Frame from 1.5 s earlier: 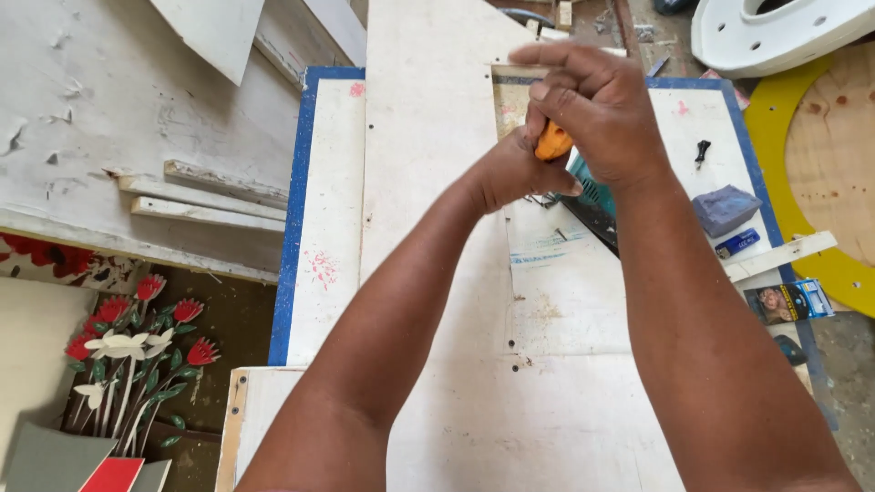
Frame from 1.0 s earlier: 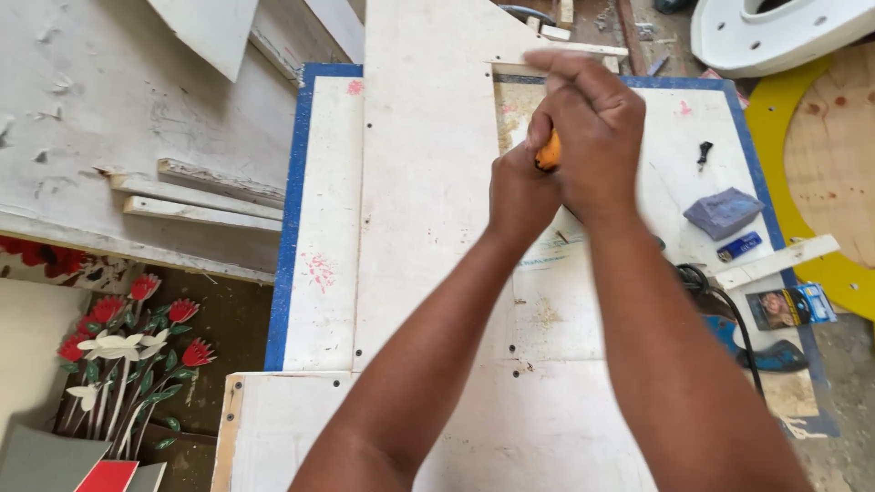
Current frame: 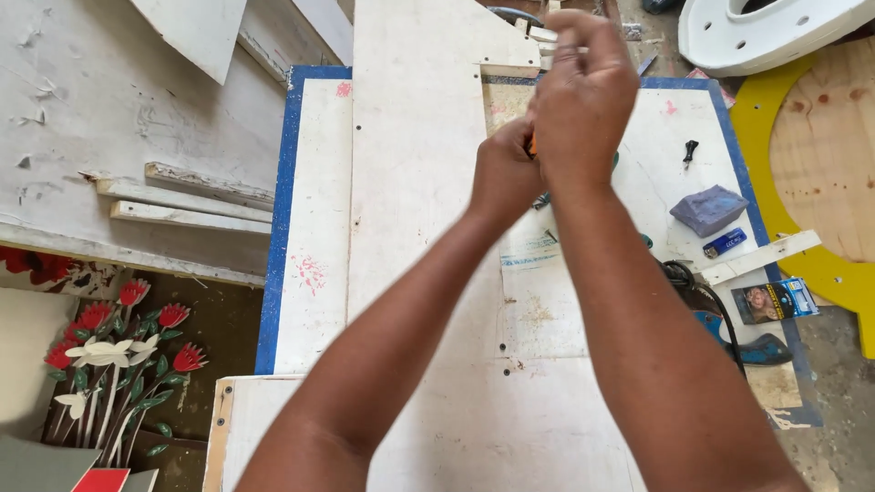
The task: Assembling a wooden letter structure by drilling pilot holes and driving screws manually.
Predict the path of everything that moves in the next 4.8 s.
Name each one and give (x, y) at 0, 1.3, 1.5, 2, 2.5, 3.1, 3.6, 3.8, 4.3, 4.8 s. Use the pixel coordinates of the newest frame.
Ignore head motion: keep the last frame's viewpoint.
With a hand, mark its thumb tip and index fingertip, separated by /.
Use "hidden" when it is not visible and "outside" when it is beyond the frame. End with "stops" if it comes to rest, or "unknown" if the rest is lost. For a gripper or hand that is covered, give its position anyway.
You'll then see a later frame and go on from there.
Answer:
orange-handled screwdriver: (532, 145) (520, 141) (518, 140) (530, 141) (542, 142) (521, 141) (532, 143) (537, 144) (546, 146) (556, 148)
left hand: (558, 150)/(537, 162) (534, 143)/(523, 154) (537, 149)/(524, 150) (547, 143)/(544, 152) (570, 176)/(562, 162) (540, 150)/(528, 156) (536, 141)/(527, 163) (563, 160)/(551, 153) (547, 138)/(548, 135) (577, 177)/(545, 141)
right hand: (559, 43)/(538, 29) (559, 40)/(532, 29) (537, 52)/(511, 47) (589, 47)/(567, 25) (536, 48)/(516, 14) (465, 87)/(442, 61) (585, 19)/(540, 37) (514, 77)/(497, 66) (581, 39)/(555, 32) (522, 77)/(500, 50)

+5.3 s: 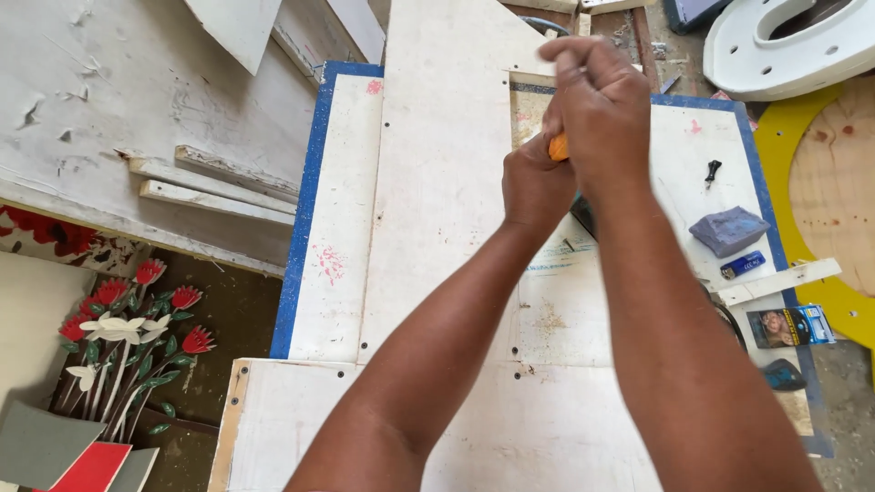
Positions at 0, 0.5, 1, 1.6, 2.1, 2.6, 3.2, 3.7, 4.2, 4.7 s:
orange-handled screwdriver: (558, 146) (569, 149) (581, 152) (562, 147) (558, 154) (559, 145) (551, 155) (542, 165) (664, 379) (700, 436)
small black screw: (569, 245) (569, 245) (569, 245) (569, 245) (569, 245) (569, 245) (569, 245) (569, 245) (570, 242) (508, 205)
left hand: (570, 156)/(555, 174) (567, 152)/(559, 166) (599, 177)/(576, 171) (570, 156)/(559, 174) (579, 172)/(564, 179) (581, 153)/(573, 169) (566, 153)/(562, 139) (486, 208)/(488, 184) (541, 241)/(563, 238) (507, 208)/(510, 209)
right hand: (563, 63)/(540, 61) (603, 48)/(577, 41) (549, 95)/(531, 69) (557, 81)/(549, 64) (545, 77)/(526, 50) (536, 86)/(516, 62) (599, 54)/(584, 41) (541, 65)/(531, 70) (715, 340)/(712, 346) outside/(775, 441)

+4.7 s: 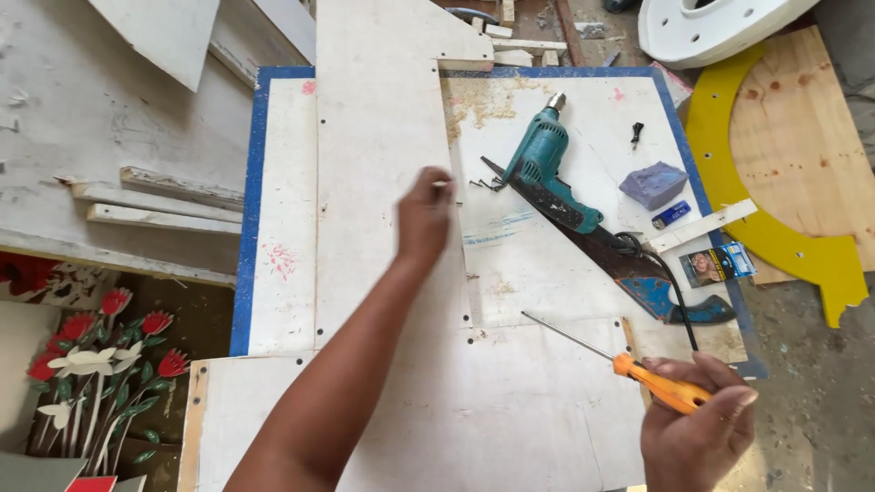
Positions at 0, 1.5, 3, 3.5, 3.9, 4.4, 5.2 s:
orange-handled screwdriver: (630, 368) (580, 326) (282, 144) (283, 143) (240, 146) (261, 159) (278, 163)
small black screw: (440, 183) hidden (302, 207) (307, 208) (314, 214) hidden hidden
left hand: (445, 188)/(447, 188) (322, 200)/(323, 192) (333, 207)/(326, 197) (340, 209)/(329, 198) (335, 202)/(331, 194) (333, 200)/(335, 199) (335, 203)/(337, 199)
right hand: (740, 394)/(694, 361) (647, 299)/(642, 296) (269, 52)/(281, 80) (260, 48)/(278, 74) (214, 103)/(207, 79) (265, 137)/(260, 122) (308, 164)/(274, 143)

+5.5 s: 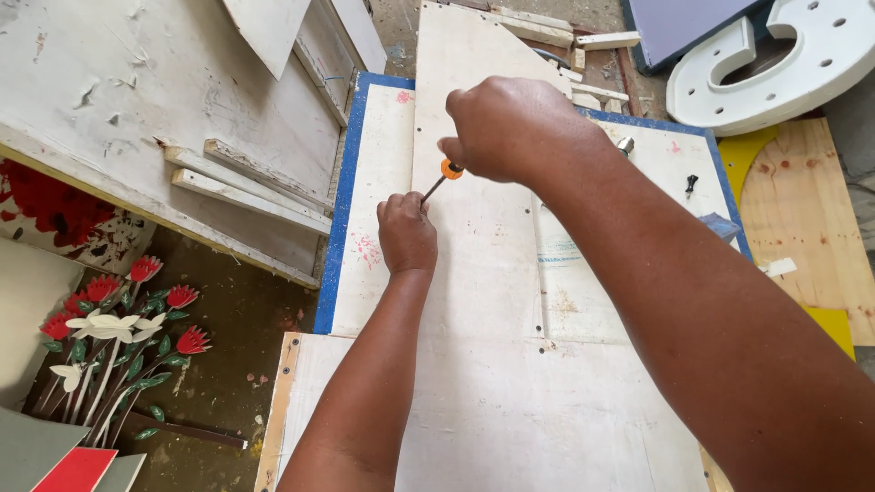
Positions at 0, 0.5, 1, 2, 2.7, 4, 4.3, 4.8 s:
right hand: (448, 146)/(471, 130) (427, 128)/(479, 129) (463, 156)/(469, 131) (441, 162)/(442, 142) (482, 162)/(437, 133) (451, 150)/(473, 145) (444, 165)/(455, 149) (439, 171)/(471, 165)

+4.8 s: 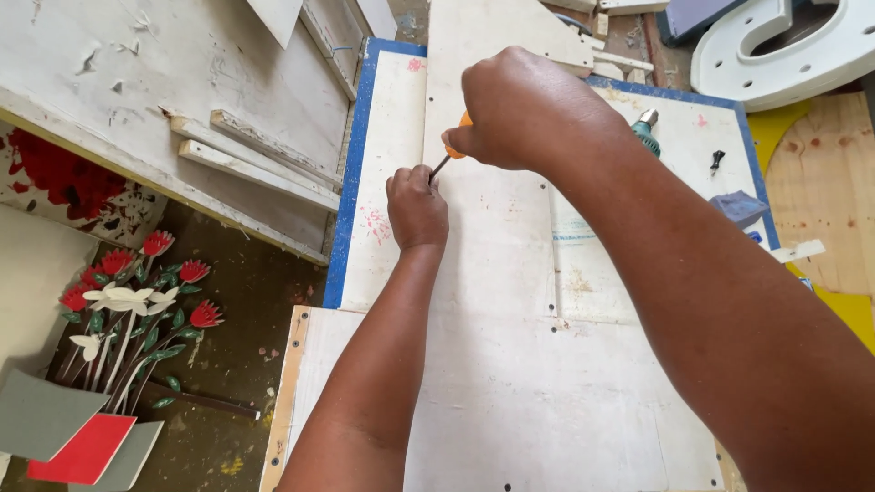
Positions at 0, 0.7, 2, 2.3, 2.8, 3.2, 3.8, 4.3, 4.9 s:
orange-handled screwdriver: (457, 146) (467, 154) (474, 138) (455, 141) (493, 82) (483, 99) (468, 122) (439, 108) (452, 116)
left hand: (433, 186)/(433, 178) (435, 187)/(435, 179) (435, 185)/(435, 183) (437, 186)/(440, 185) (472, 121)/(462, 120) (527, 169)/(536, 117) (497, 149)/(484, 99) (470, 117)/(452, 137) (468, 125)/(461, 140)
right hand: (454, 143)/(487, 137) (494, 154)/(466, 150) (508, 29)/(488, 26) (429, 86)/(405, 84) (474, 34)/(444, 47) (433, 97)/(412, 45) (393, 67)/(373, 57) (431, 3)/outside (412, 40)/(400, 34)

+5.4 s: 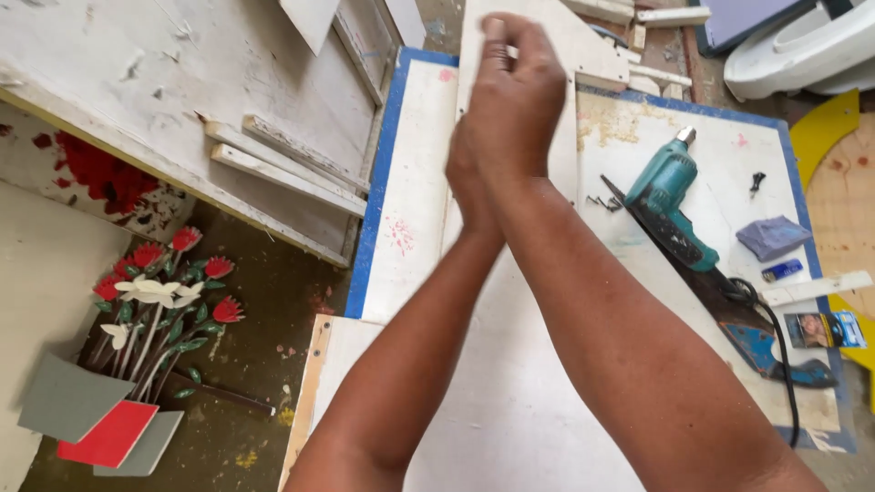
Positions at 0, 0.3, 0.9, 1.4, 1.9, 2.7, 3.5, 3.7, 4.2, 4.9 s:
orange-handled screwdriver: (494, 137) (500, 141) (490, 138) (501, 133) (487, 136) (463, 142) (474, 126) (477, 122) (485, 126) (496, 131)
left hand: (502, 135)/(506, 136) (525, 185)/(502, 149) (526, 163)/(512, 118) (513, 165)/(504, 146) (509, 145)/(490, 162) (507, 165)/(501, 120) (509, 134)/(493, 140) (522, 157)/(502, 152) (481, 129)/(484, 138) (509, 151)/(493, 145)
right hand: (491, 26)/(475, 27) (461, 93)/(437, 69) (444, 96)/(419, 73) (465, 86)/(452, 65) (483, 60)/(466, 59) (411, 80)/(402, 89) (513, 31)/(494, 19) (487, 41)/(464, 31) (506, 43)/(480, 28) (478, 72)/(461, 56)

